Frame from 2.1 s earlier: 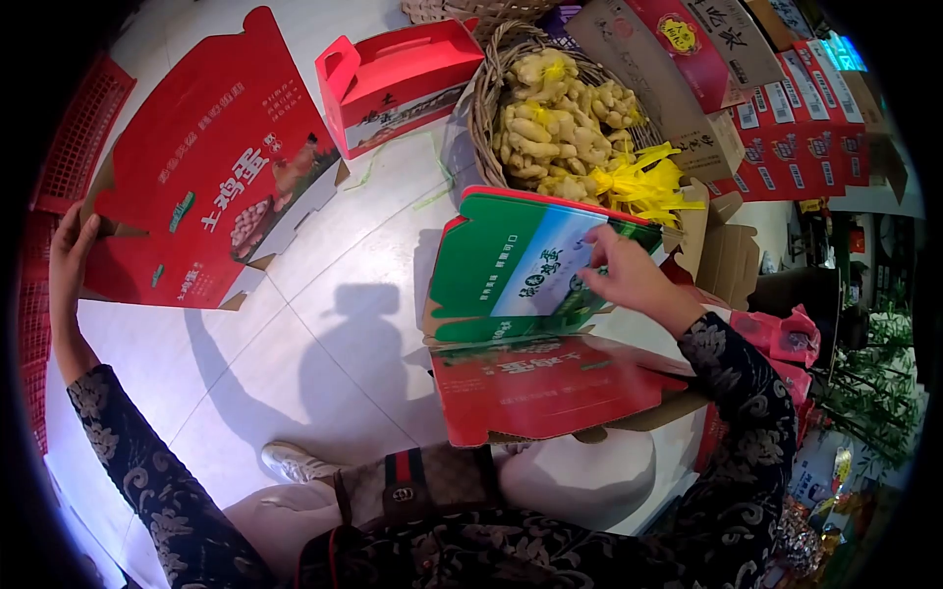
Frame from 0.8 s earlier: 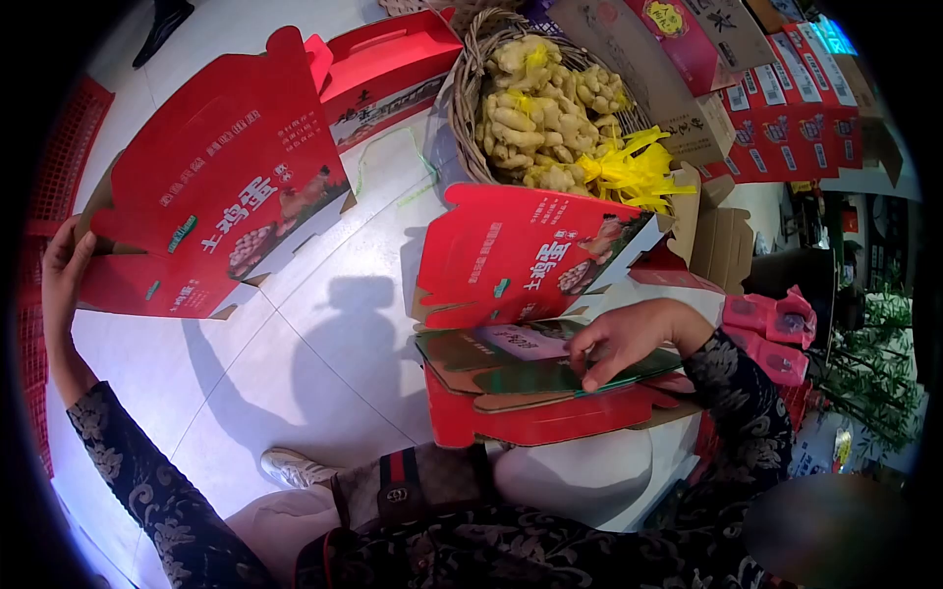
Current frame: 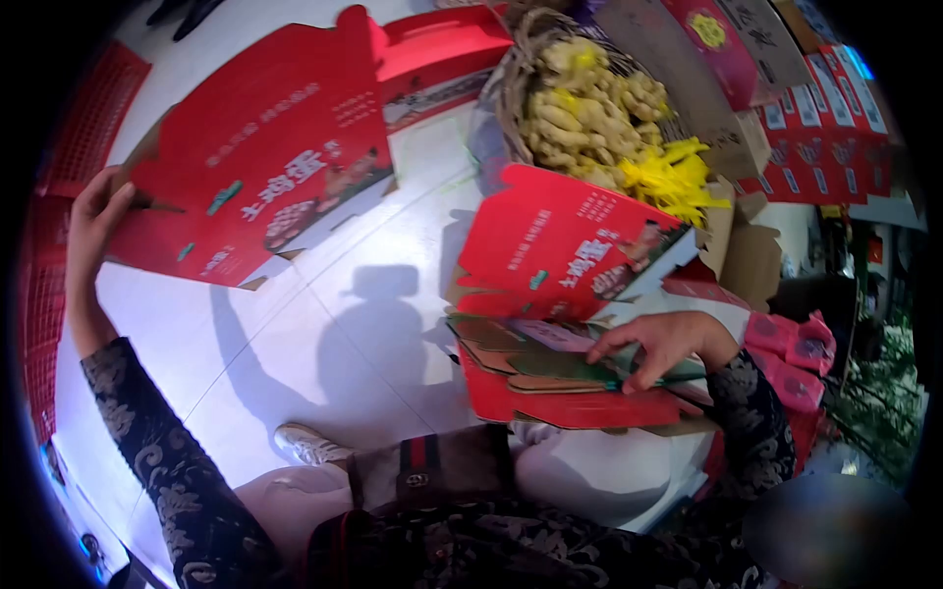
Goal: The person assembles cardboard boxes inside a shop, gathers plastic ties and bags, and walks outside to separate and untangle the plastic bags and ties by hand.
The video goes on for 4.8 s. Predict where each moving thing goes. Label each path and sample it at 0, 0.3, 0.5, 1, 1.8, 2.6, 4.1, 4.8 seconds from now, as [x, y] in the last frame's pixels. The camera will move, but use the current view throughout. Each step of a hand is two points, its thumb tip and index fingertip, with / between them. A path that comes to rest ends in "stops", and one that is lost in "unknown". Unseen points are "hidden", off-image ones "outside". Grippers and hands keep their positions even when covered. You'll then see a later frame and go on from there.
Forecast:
red cardboard egg gift box: [258, 169] [249, 162] [244, 163] [253, 162] [257, 166] [263, 164] [257, 162] [129, 200]
red cardboard egg gift box: [567, 405] [567, 405] [567, 405] [567, 405] [567, 405] [567, 405] [586, 247] [391, 208]
stack of flat green and red boxes: [553, 353] [542, 354] [549, 354] [564, 316] [573, 258] [530, 245] stops
right hand: [628, 389]/[598, 363] [632, 387]/[597, 365] [638, 374]/[606, 354] [624, 335]/[628, 264] [625, 317]/[628, 268] [682, 411]/[646, 342] [657, 204]/[674, 191] [484, 163]/[514, 135]

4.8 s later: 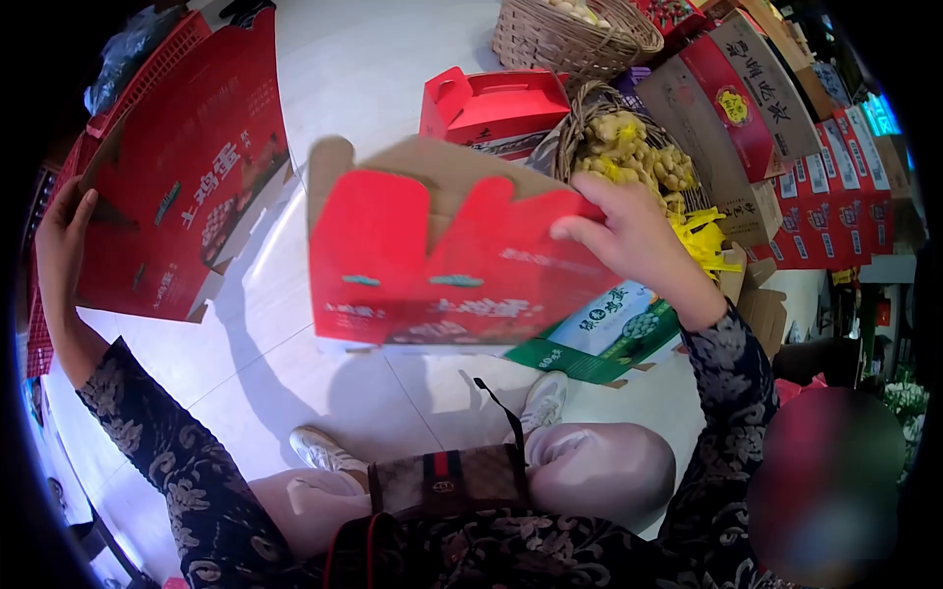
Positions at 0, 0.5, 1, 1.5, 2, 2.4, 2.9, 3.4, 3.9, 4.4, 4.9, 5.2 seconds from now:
red cardboard egg gift box: [184, 184] [176, 207] [222, 238] [395, 231] [637, 319] [666, 320] [642, 295] [613, 304] [667, 343] [674, 326] [699, 318] [699, 318]
red cardboard egg gift box: [457, 253] [456, 109] [449, 114] [460, 106] [460, 106] [460, 106] [460, 106] [460, 106] [460, 106] [460, 106] [460, 106] [439, 118]
stack of flat green and red boxes: [604, 327] [604, 327] [604, 327] [604, 327] [604, 327] [595, 277] [606, 323] [651, 326] [690, 328] [690, 294] [703, 292] [703, 292]
left hand: [88, 194]/[84, 180] [100, 201]/[97, 190] [142, 229]/[142, 222] [292, 213]/[302, 200] [590, 271]/[617, 198] [573, 268]/[544, 227] [515, 227]/[527, 247] [535, 294]/[536, 272] [606, 326]/[611, 306] [590, 317]/[595, 290] [370, 29]/[357, 9] [360, 57]/[346, 64]
right hand: [558, 231]/[584, 209] [499, 54]/[499, 29] [506, 65]/[509, 42] [558, 265]/[512, 172] [739, 297]/[743, 280] [685, 268]/[705, 226] [781, 287]/[779, 267] [673, 331]/[685, 329] [732, 373]/[722, 358] [689, 347]/[672, 346] [586, 234]/[583, 199] [499, 73]/[519, 30]

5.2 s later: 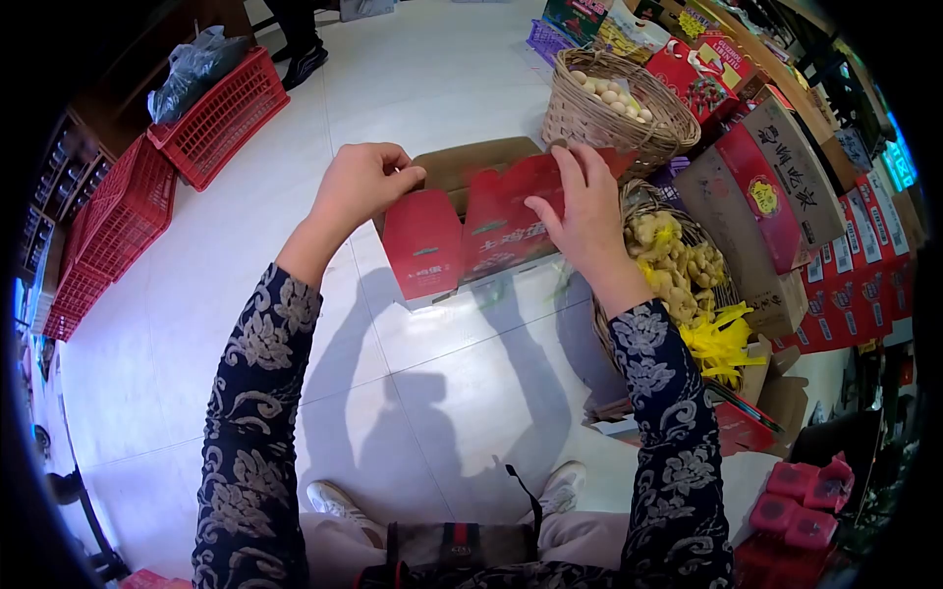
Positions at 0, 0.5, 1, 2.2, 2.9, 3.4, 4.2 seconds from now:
red cardboard egg gift box: [486, 221] [421, 335] [348, 258] [327, 270] [304, 266] [283, 256] [263, 252]
light green plastic tie: [560, 283] [560, 283] [560, 283] [560, 283] [560, 283] [560, 283] [358, 340]
left hand: [416, 169]/[402, 172] [342, 287]/[333, 282] [272, 241]/[275, 251] [218, 287]/[226, 282] [206, 290]/[212, 282] [182, 282]/[188, 279] [178, 276]/[185, 278]
right hand: [544, 198]/[564, 155] [428, 440]/[433, 420] [422, 301]/[429, 243] [434, 313]/[453, 308] [425, 326]/[430, 328] [436, 342]/[447, 323] [440, 339]/[445, 339]

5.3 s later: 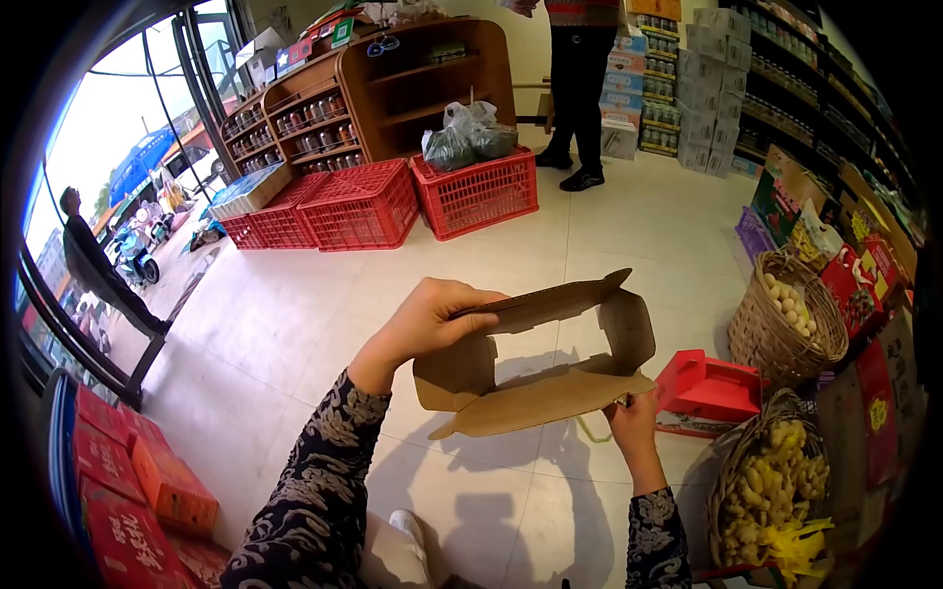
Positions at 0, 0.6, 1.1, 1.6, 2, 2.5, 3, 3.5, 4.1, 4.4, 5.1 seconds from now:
red cardboard egg gift box: [533, 358] [523, 382] [522, 382] [506, 397] [506, 393] [645, 423] [692, 422] [682, 423] stops
light green plastic tie: [592, 427] [588, 442] [560, 434] [565, 435] [578, 441] [673, 481] [677, 502] [625, 509] [618, 498] [606, 462] [557, 457]
left hand: [492, 320]/[504, 300] [502, 335]/[510, 321] [480, 327]/[466, 308] [448, 353]/[459, 343] [450, 351]/[461, 358] [608, 378]/[616, 386] [628, 359]/[642, 364] [595, 384]/[597, 381] [592, 500]/[575, 510] [567, 439]/[567, 444] [543, 463]/[536, 476]
right hand: [598, 394]/[624, 355] [589, 413]/[596, 396] [573, 421]/[592, 399] [566, 435]/[586, 410] [565, 433]/[588, 414] [687, 467]/[705, 452] [646, 507]/[642, 513] [605, 526]/[601, 530] [603, 508]/[594, 517] [621, 499]/[610, 505] [581, 479]/[582, 475]

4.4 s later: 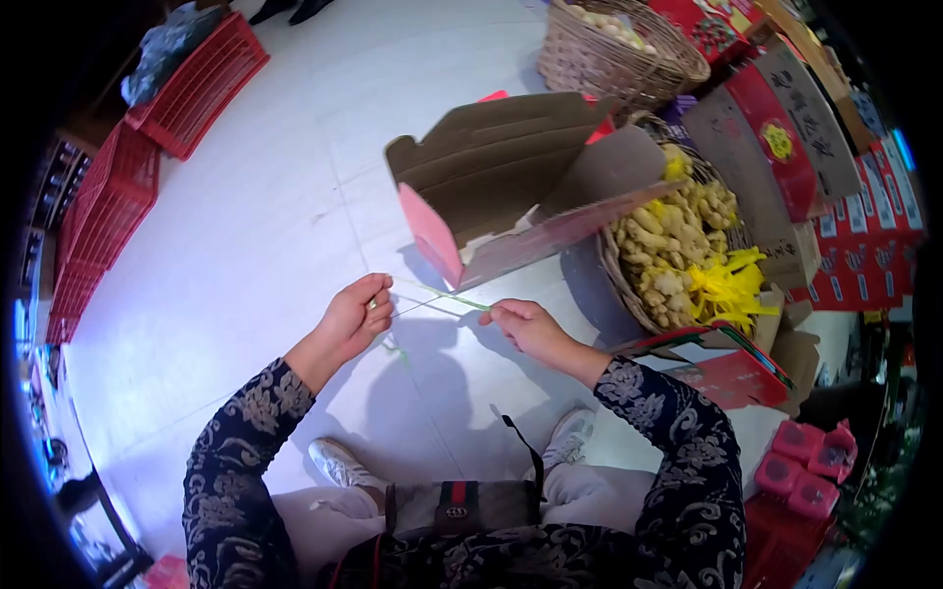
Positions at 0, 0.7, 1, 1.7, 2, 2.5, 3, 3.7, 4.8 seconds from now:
light green plastic tie: [430, 294] [395, 315] [397, 335] [397, 297] [404, 291] [360, 319] hidden hidden hidden
left hand: [380, 280]/[384, 287] [368, 330]/[373, 348] [387, 327]/[398, 342] [392, 322]/[390, 322] [392, 296]/[401, 303] [361, 335]/[368, 344] unknown
right hand: [492, 314]/[483, 327] [432, 312]/[432, 305] [400, 339]/[406, 333] [400, 318]/[399, 319] [404, 303]/[404, 292] [386, 334]/[377, 318] unknown

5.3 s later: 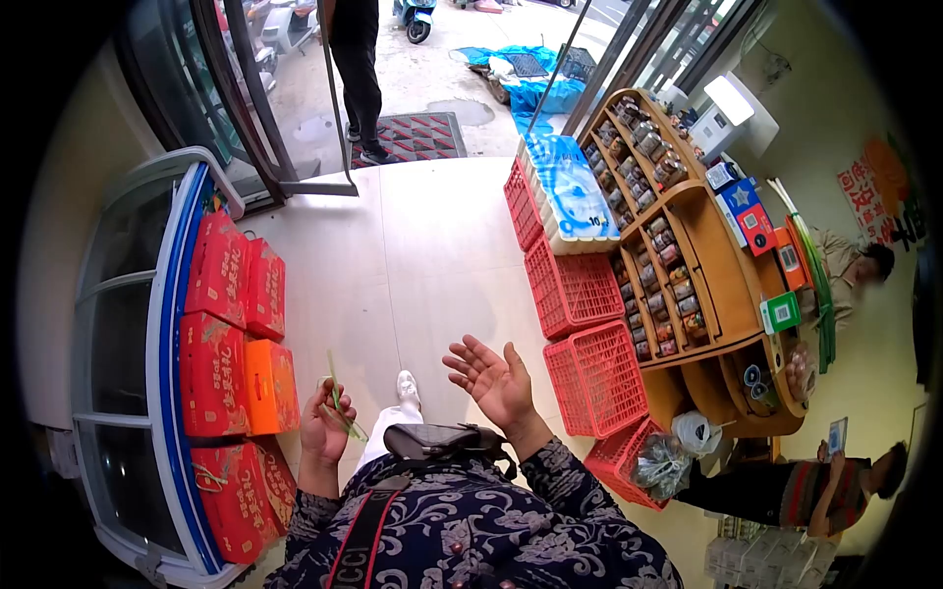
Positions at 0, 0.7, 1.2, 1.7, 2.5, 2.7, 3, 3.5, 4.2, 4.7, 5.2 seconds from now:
light green plastic tie: [337, 401] [448, 118] [419, 73] [462, 28] [423, 12] [424, 2] [409, 2] outside outside outside outside
left hand: [320, 390]/[330, 382] [439, 108]/[449, 110] [409, 67]/[416, 66] [458, 25]/[462, 26] [418, 10]/[422, 10] [421, 0]/[425, 1] [404, 1]/[407, 1] outside outside outside outside
right hand: [512, 343]/[466, 341] [542, 111]/[515, 113] [505, 56]/[486, 59] [523, 38]/[507, 40] [457, 3]/[445, 6] outside outside outside outside outside outside

